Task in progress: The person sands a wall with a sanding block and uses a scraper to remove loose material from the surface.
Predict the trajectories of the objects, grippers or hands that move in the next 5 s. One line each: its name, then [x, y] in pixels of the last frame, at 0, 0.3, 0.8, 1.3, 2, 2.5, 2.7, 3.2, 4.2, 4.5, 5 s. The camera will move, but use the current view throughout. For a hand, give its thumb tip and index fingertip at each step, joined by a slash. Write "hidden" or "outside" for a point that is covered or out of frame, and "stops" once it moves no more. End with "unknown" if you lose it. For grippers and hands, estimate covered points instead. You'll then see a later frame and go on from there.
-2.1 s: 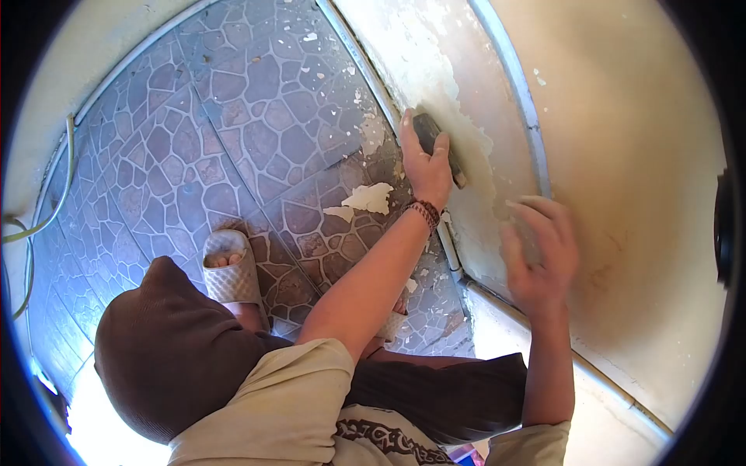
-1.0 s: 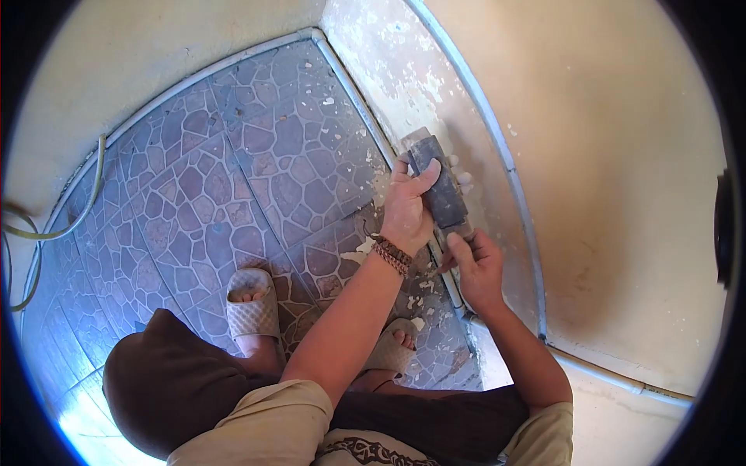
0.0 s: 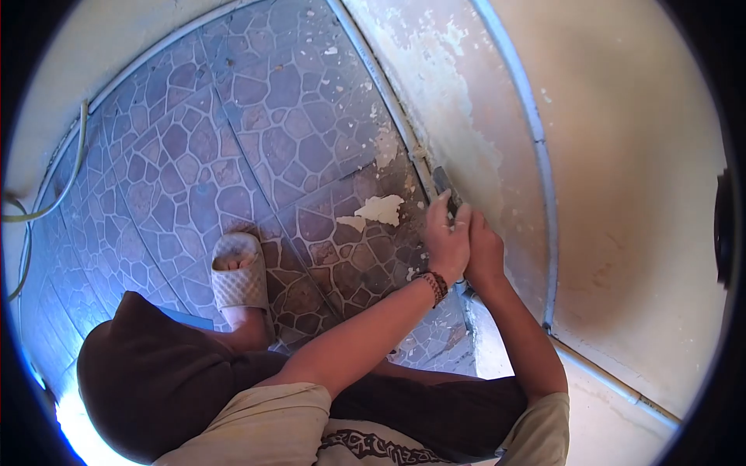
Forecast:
dark gray sanding block: [450, 198] [453, 190] [450, 180] [441, 166] [457, 204] [460, 190] [424, 105] [404, 67] [397, 30] [389, 25] [381, 23]
left hand: [461, 208]/[444, 194] [462, 194]/[440, 179] [461, 181]/[436, 170] [452, 168]/[430, 160] [469, 211]/[450, 189] [480, 210]/[454, 184] [444, 121]/[414, 97] [431, 75]/[392, 58] [429, 42]/[388, 27] [420, 30]/[376, 18] [417, 38]/[377, 25]
right hand: [459, 228]/[469, 217] [465, 221]/[471, 199] [518, 330]/[538, 286] [525, 311]/[547, 270] [538, 298]/[559, 259] [545, 314]/[560, 274] [550, 310]/[561, 272] [653, 242]/[664, 227] [655, 200]/[660, 192] [647, 209]/[655, 198] [653, 211]/[656, 199]

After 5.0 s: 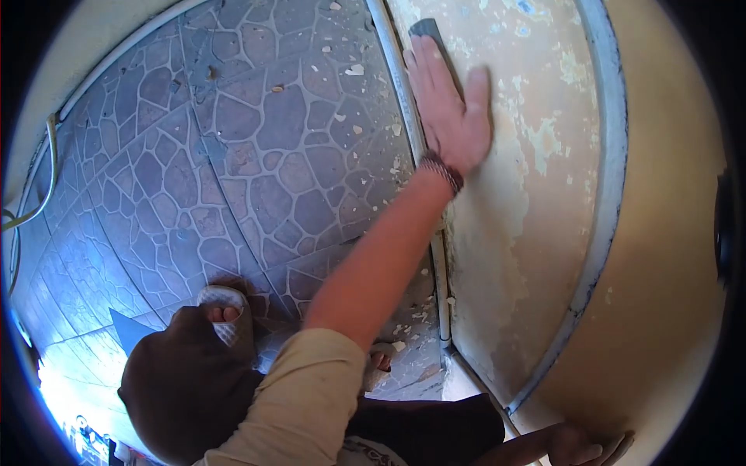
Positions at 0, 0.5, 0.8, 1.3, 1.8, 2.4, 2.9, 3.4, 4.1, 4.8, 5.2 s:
dark gray sanding block: [439, 58] [429, 29] [450, 38] [419, 2] [418, 8] outside [422, 9] [433, 38] outside [511, 197] [447, 82]
left hand: [487, 101]/[432, 58] [474, 48]/[418, 18] [505, 66]/[434, 19] [475, 9]/outside [455, 23]/[411, 2] outside [463, 35]/[416, 2] [494, 50]/[423, 12] outside [539, 234]/[511, 171] [488, 119]/[442, 75]
right hand: [605, 453]/[624, 428] [604, 452]/[624, 430] [624, 430]/[631, 427] [606, 394]/[650, 406] [529, 234]/[551, 182] [494, 276]/[542, 200] [484, 288]/[533, 210] [473, 295]/[523, 212] [482, 309]/[553, 197] [500, 330]/[609, 213] [491, 327]/[598, 195]

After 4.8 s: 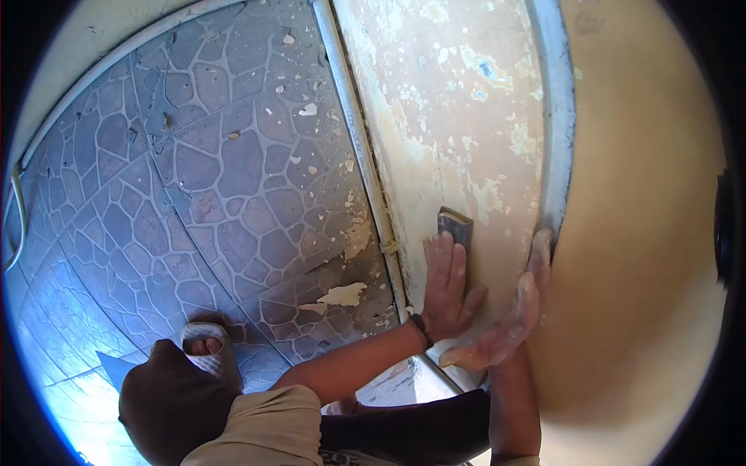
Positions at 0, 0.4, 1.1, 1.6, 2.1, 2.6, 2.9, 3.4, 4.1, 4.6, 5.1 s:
dark gray sanding block: [456, 240] [399, 134] [478, 263] [472, 287] [475, 329] [487, 282] [474, 347] [478, 304] [462, 346] [475, 342] [485, 324]
left hand: [482, 268]/[456, 220] [437, 169]/[395, 126] [492, 308]/[481, 273] [487, 321]/[477, 288] [478, 348]/[479, 322] [492, 304]/[481, 263] [479, 364]/[469, 340] [483, 322]/[470, 289] [465, 359]/[456, 336] [477, 350]/[468, 326] [485, 339]/[477, 313]
right hand: [446, 357]/[535, 278] [437, 361]/[524, 270] [449, 359]/[546, 269] [455, 358]/[529, 259] [460, 387]/[466, 379] [523, 416]/[523, 417] [508, 432]/[517, 426] [505, 435]/[513, 429] [503, 435]/[514, 431] [498, 435]/[509, 427] [512, 462]/[532, 446]

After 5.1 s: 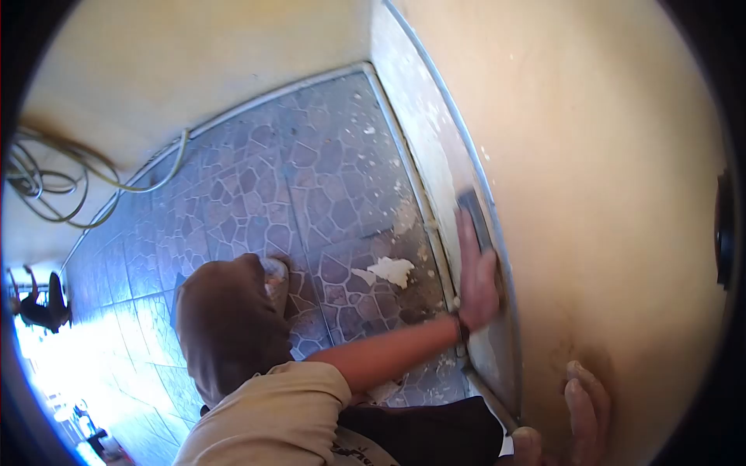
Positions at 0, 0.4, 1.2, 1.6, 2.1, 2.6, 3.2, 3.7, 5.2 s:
dark gray sanding block: [477, 224] [444, 117] [404, 70] [404, 74] [388, 40] [391, 55] [378, 38] [388, 49] [385, 62]
left hand: [486, 249]/[462, 207] [456, 141]/[430, 111] [412, 73]/[402, 67] [414, 79]/[401, 70] [391, 52]/[384, 43] [398, 67]/[387, 53] [392, 46]/[375, 37] [395, 62]/[381, 49] [392, 72]/[379, 62]
right hand: [516, 426]/[558, 383] [485, 379]/[532, 330] [531, 20]/outside [394, 105]/[387, 82] [360, 93]/[379, 59] [360, 94]/[382, 61] [361, 96]/[382, 61] [354, 86]/[381, 47] [352, 90]/[383, 49]

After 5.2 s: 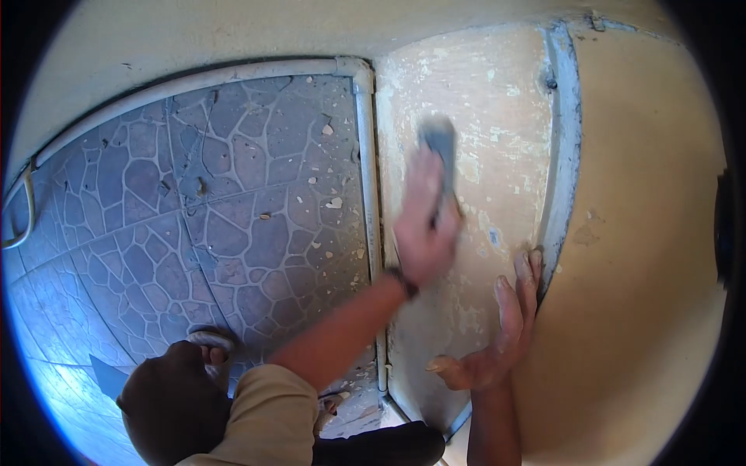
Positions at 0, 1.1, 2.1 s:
dark gray sanding block: [439, 161] [441, 188] [515, 341]
left hand: [443, 196]/[429, 154] [451, 223]/[436, 181] [470, 386]/[523, 345]
right hand: [423, 363]/[504, 279] [431, 369]/[533, 285] [476, 387]/[583, 292]

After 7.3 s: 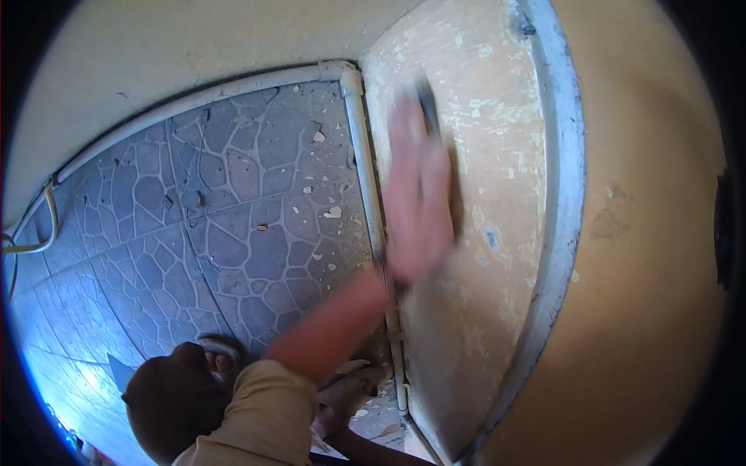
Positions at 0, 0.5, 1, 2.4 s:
dark gray sanding block: hidden [476, 47] [499, 124] [490, 267]

